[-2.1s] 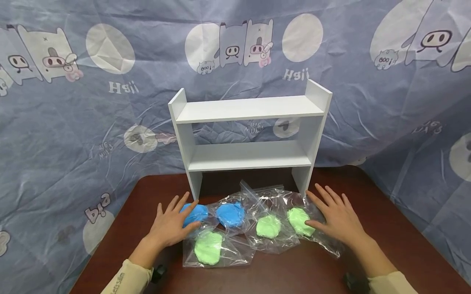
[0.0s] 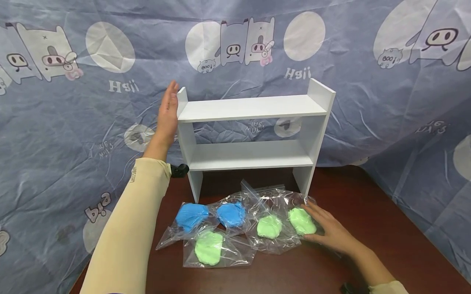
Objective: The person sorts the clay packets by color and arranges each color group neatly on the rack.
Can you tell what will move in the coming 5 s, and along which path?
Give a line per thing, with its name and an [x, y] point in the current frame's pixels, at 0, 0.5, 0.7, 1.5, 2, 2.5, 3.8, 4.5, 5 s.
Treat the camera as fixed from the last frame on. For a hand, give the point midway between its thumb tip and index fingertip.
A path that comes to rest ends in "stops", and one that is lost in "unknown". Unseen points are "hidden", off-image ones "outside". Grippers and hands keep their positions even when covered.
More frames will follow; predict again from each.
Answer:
green clay in clear bag: [302, 221] [302, 221] [302, 221] [301, 222] [303, 222] [305, 220] [299, 205] [290, 185] [268, 161]
left hand: [179, 87] [180, 89] [182, 92] [184, 93] stops
right hand: [308, 222] [309, 222] [308, 222] [306, 224] [308, 223] [310, 222] [306, 207] [296, 190] [275, 165]

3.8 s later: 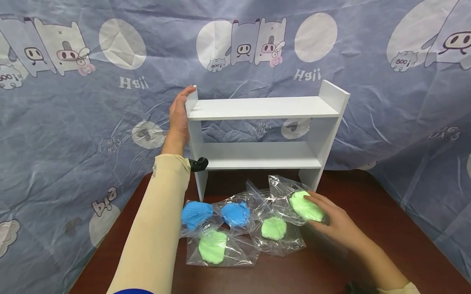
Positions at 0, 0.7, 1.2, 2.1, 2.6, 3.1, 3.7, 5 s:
green clay in clear bag: [306, 207] [298, 187] [277, 161] [256, 119] [245, 102] [244, 81] [223, 98] [219, 103]
right hand: [312, 210] [303, 191] [284, 166] [259, 126] [249, 107] [247, 84] [229, 100] [224, 102]

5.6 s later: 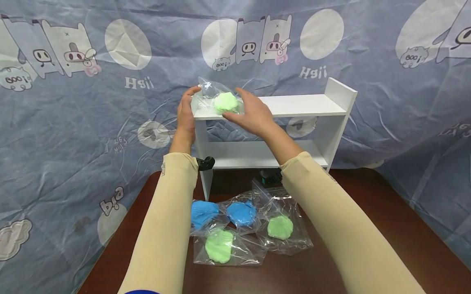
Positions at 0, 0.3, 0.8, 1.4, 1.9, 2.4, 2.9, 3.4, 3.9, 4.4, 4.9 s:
right hand: [235, 101] [241, 103] [251, 111] [267, 131] [284, 157] [292, 184] [296, 203] [296, 214] [293, 219] [290, 225] [288, 228]

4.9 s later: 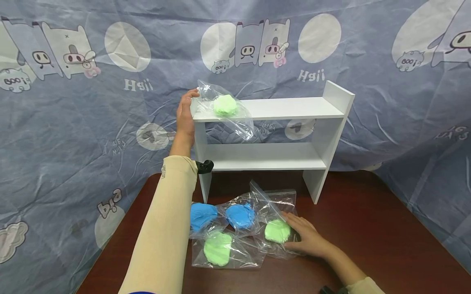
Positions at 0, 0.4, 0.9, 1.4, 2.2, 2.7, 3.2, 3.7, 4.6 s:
green clay in clear bag: [277, 231] [277, 231] [278, 231] [283, 228] [296, 218] [303, 211] [310, 200] [310, 193] [313, 168]
right hand: [286, 230] [288, 231] [289, 230] [293, 226] [306, 215] [314, 208] [321, 198] [322, 191] [329, 169]

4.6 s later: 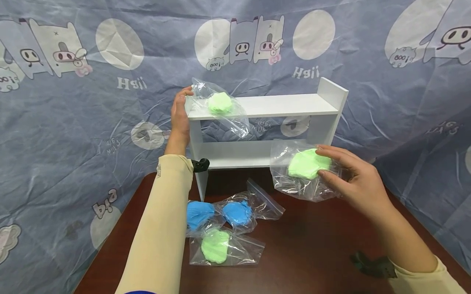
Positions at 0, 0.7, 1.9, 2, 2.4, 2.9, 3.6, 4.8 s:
green clay in clear bag: [308, 164] [314, 119] [275, 85] [270, 87] [261, 89] [255, 97] [254, 102] [255, 103]
right hand: [324, 165] [334, 120] [287, 81] [282, 83] [271, 85] [266, 91] [266, 93] [272, 89]

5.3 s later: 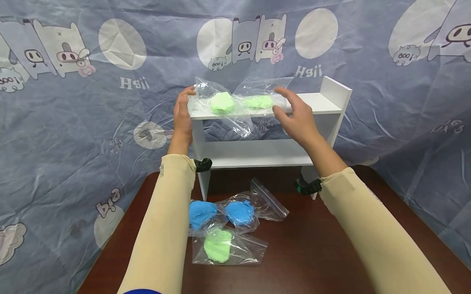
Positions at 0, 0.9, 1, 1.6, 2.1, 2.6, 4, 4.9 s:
right hand: [280, 97] [290, 123] [290, 128] [288, 153] [279, 175] [266, 198] [231, 237] [228, 245]

